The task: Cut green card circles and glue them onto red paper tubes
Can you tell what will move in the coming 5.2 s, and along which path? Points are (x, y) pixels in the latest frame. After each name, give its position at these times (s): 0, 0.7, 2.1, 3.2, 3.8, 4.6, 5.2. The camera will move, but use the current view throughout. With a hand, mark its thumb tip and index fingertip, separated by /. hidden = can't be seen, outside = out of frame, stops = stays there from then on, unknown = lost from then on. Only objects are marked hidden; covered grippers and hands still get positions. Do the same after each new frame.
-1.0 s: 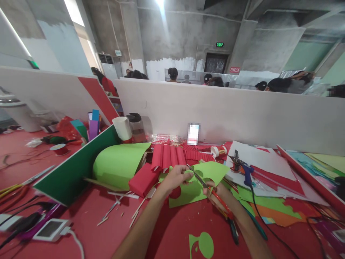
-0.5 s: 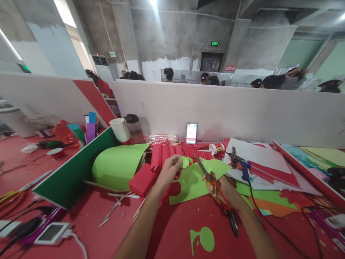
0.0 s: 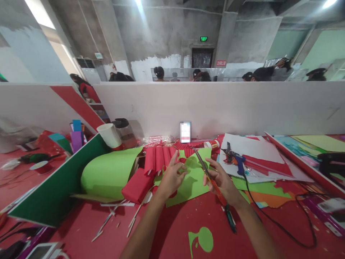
scissors with yellow and red handles: (211, 178) (218, 168) (224, 177) stops
green card sheet with round holes: (191, 180) (191, 179) (184, 185) (185, 193) stops
row of red paper tubes: (161, 158) (161, 158) (161, 158) (162, 158) (182, 159) (193, 172) (190, 169)
green card circle: (182, 168) hidden (155, 164) (182, 166) (196, 160) (218, 151) (195, 155)
left hand: (187, 172)/(186, 173) (180, 167)/(182, 169) (153, 161)/(154, 162) (157, 152)/(148, 142) (170, 156)/(163, 142) (185, 179)/(180, 163) (185, 173)/(176, 154)
right hand: (206, 185)/(204, 161) (216, 174)/(215, 167) (192, 193)/(188, 179) (181, 168)/(182, 163) (208, 151)/(203, 152) (217, 152)/(217, 151) (191, 155)/(194, 160)

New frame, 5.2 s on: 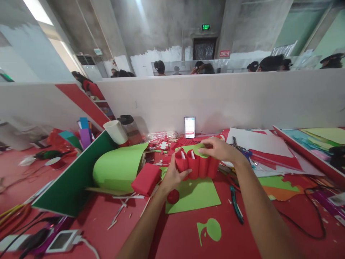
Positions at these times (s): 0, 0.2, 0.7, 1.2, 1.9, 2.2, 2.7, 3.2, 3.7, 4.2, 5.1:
green card sheet with round holes: (192, 193) (192, 193) (192, 193) (192, 193) (192, 193) (188, 180) (186, 185) (186, 184) (186, 184) (186, 183) (199, 186)
row of red paper tubes: (196, 163) (191, 158) (184, 148) (197, 142) (203, 139) (203, 142) (196, 141) (173, 141) (169, 142) stops
green card circle: (202, 150) (207, 135) (200, 137) (212, 131) (218, 129) (216, 131) (206, 133) (179, 132) (184, 134) (209, 156) (209, 156)
green card circle: (169, 173) (169, 173) (169, 173) (169, 172) (168, 166) (163, 156) (159, 163) (166, 176) (159, 165) (163, 170) (162, 170)
left hand: (192, 168)/(182, 149) (186, 161)/(177, 150) (177, 147)/(172, 139) (170, 176)/(175, 162) (168, 168)/(169, 166) (168, 159)/(166, 154) (160, 163)/(165, 159) (173, 172)/(171, 180) (159, 163)/(165, 163) (167, 167)/(169, 168) (165, 168)/(167, 165)
right hand: (198, 150)/(200, 155) (203, 140)/(199, 139) (197, 141)/(196, 139) (210, 136)/(208, 133) (214, 133)/(214, 131) (213, 135)/(212, 132) (204, 136)/(203, 133) (177, 134)/(175, 132) (181, 137)/(183, 140) (192, 164)/(196, 168) (213, 167)/(210, 166)

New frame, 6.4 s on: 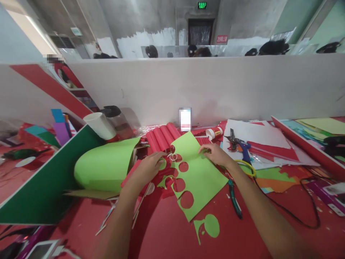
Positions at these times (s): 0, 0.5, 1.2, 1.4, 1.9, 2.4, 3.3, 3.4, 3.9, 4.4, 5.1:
green card sheet with round holes: (197, 176) (197, 174) (193, 174) (192, 174) (191, 170) (190, 173) (191, 167) stops
pink pen: hidden hidden (210, 151) (210, 151) (210, 151) (210, 151) (210, 151) (210, 151) (210, 151) (210, 151) (202, 143)
left hand: (162, 160)/(168, 157) (158, 165)/(170, 162) (181, 184)/(186, 182) (186, 195)/(193, 185) (183, 193)/(189, 183) (178, 185)/(182, 177) (188, 186)/(189, 182) (188, 186)/(189, 182) (188, 180)/(192, 179) (189, 184)/(192, 181) (192, 188)/(193, 185)
right hand: (205, 155)/(199, 154) (204, 156)/(201, 156) (192, 177)/(191, 171) (190, 179)/(190, 172) (195, 184)/(186, 176) (192, 186)/(187, 174) (190, 184)/(185, 173) (190, 184)/(185, 173) (191, 181)/(186, 172) (193, 178)/(187, 171) (206, 145)/(203, 145)

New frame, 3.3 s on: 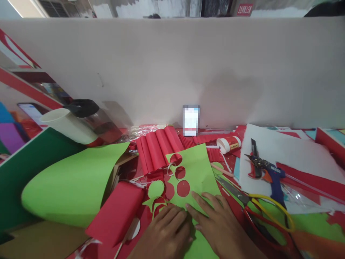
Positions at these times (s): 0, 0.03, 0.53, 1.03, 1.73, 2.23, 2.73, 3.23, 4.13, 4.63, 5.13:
pink pen: (223, 170) (223, 170) (223, 170) (223, 170) (212, 158) (223, 161) (224, 165) (217, 210) (204, 191) stops
left hand: (189, 233)/(191, 227) (190, 233)/(191, 227) (189, 229)/(195, 223) (190, 229)/(195, 223) (194, 235)/(196, 229) (197, 233)/(199, 216) (192, 232)/(196, 214) (197, 237)/(197, 214) (203, 241)/(196, 215) (201, 238)/(197, 216) (199, 236)/(196, 215)
right hand: (191, 224)/(186, 206) (191, 225)/(186, 206) (193, 223)/(187, 205) (197, 221)/(188, 206) (217, 164)/(214, 161) (222, 169)/(220, 167) (226, 178)/(223, 168) (214, 195)/(201, 192) (191, 196)/(189, 202) (192, 198)/(190, 201) (194, 198)/(192, 203)

